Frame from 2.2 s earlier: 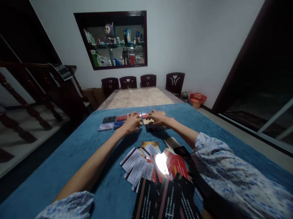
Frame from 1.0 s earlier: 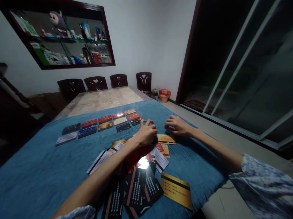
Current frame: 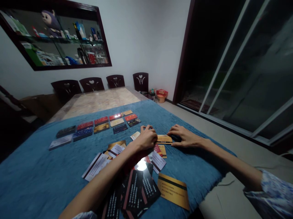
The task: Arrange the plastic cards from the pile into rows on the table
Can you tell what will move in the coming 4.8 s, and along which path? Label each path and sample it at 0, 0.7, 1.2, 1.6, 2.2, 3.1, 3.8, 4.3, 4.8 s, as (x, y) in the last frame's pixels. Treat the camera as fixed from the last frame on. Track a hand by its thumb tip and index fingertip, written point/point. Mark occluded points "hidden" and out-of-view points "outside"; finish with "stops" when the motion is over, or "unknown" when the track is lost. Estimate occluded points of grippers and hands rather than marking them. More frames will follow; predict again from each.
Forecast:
yellow card with striped border: (164, 139) (161, 136) (154, 130) (153, 130) (152, 130) (153, 127) (152, 128) stops
left hand: (155, 140)/(155, 144) (154, 140)/(154, 139) (148, 136)/(149, 130) (148, 135)/(148, 132) (146, 130)/(149, 130) (142, 129)/(146, 126) (142, 131)/(146, 127) (142, 129)/(145, 126) (144, 132)/(145, 127)
right hand: (170, 146)/(166, 137) (166, 141)/(162, 134) (159, 134)/(155, 128) (158, 134)/(155, 127) (158, 128)/(157, 132) (160, 128)/(155, 124) (158, 130)/(153, 124) stops

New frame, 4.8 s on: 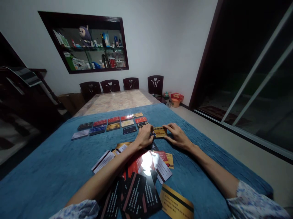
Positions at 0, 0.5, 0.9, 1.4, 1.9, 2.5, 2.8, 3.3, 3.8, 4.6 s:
yellow card with striped border: (159, 132) (159, 134) (158, 133) (149, 125) (142, 116) (138, 113) stops
left hand: (152, 136)/(154, 131) (151, 138)/(153, 132) (151, 138)/(152, 132) (143, 131)/(144, 125) (138, 122)/(138, 118) (134, 117)/(134, 115) (134, 118)/(134, 117) (133, 119)/(134, 119) (133, 120)/(134, 119) (135, 118)/(137, 116)
right hand: (166, 136)/(162, 127) (164, 138)/(161, 129) (163, 138)/(160, 129) (154, 129)/(152, 122) (148, 120)/(147, 117) (144, 115)/(143, 114) (142, 116)/(141, 114) (143, 116)/(142, 116) (142, 117)/(141, 116) (142, 116)/(139, 113)

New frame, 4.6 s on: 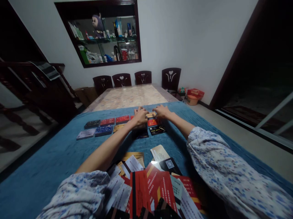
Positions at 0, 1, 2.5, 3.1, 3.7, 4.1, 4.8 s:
black card with cream back: (160, 153) (160, 153) (160, 153) (160, 153) (160, 150) (160, 137) (158, 137)
left hand: (147, 119)/(149, 115) (159, 155)/(163, 140) (154, 150)/(166, 146) (157, 149)/(158, 147) (153, 148)/(154, 149) (150, 140)/(156, 140) (150, 140)/(155, 134)
right hand: (155, 116)/(152, 112) (163, 135)/(160, 135) (164, 146)/(164, 143) (159, 155)/(161, 144) (165, 150)/(166, 150) (167, 138)/(164, 140) (166, 139)/(161, 131)

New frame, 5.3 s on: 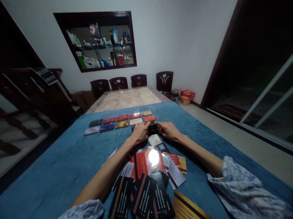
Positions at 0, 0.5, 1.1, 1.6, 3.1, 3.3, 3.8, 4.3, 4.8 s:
black card with cream back: (153, 129) (154, 128) (151, 123) stops
left hand: (147, 133)/(150, 127) (148, 133)/(150, 125) (147, 129)/(147, 122) (148, 128)/(147, 125) (148, 129)/(149, 126) (148, 129)/(149, 127) (144, 131)/(149, 129) (148, 141)/(157, 141) (142, 144)/(156, 142)
right hand: (160, 132)/(153, 124) (160, 132)/(154, 123) (157, 127)/(153, 119) stops

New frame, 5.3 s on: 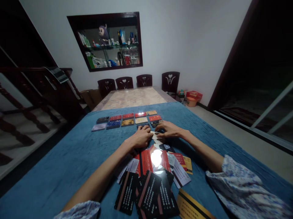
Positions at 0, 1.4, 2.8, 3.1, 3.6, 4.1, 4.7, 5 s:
black card with cream back: (157, 137) (153, 129) (152, 128) (153, 126) (154, 124) (157, 123) stops
left hand: (149, 140)/(151, 140) (146, 129)/(150, 129) (144, 130)/(149, 125) (146, 132)/(149, 123) (147, 130)/(150, 121) (153, 127)/(154, 123) (154, 128)/(154, 125) (154, 128)/(154, 125)
right hand: (157, 137)/(155, 133) (159, 127)/(156, 129) (160, 131)/(153, 122) (160, 130)/(154, 121) (160, 128)/(155, 119) (163, 126)/(159, 118) (163, 126)/(160, 122) (163, 125)/(160, 123)

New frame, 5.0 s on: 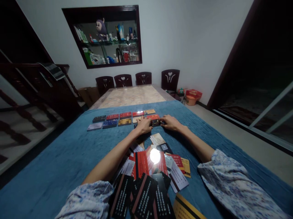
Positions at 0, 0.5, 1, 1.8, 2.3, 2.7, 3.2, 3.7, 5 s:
gold card with black magnetic stripe: (188, 209) (188, 209) (188, 209) (188, 209) (184, 204) (182, 195) (177, 168) (153, 155) (139, 144)
pile of assorted plastic cards: (150, 171) (150, 171) (150, 171) (150, 171) (144, 172) (145, 170) (139, 164) (121, 157) (102, 160)
left hand: (152, 128)/(152, 125) (152, 133)/(155, 130) (160, 142)/(162, 142) (168, 176)/(171, 166) (169, 188)/(173, 177) (173, 217)/(176, 191) (160, 206)/(170, 187) (129, 182)/(140, 170) (136, 167)/(137, 155)
right hand: (161, 125)/(158, 122) (164, 126)/(160, 124) (165, 135)/(162, 136) (177, 171)/(171, 158) outside/(190, 199) (191, 215)/(184, 188) (182, 183)/(167, 161) (149, 169)/(143, 157) (154, 168)/(143, 142)

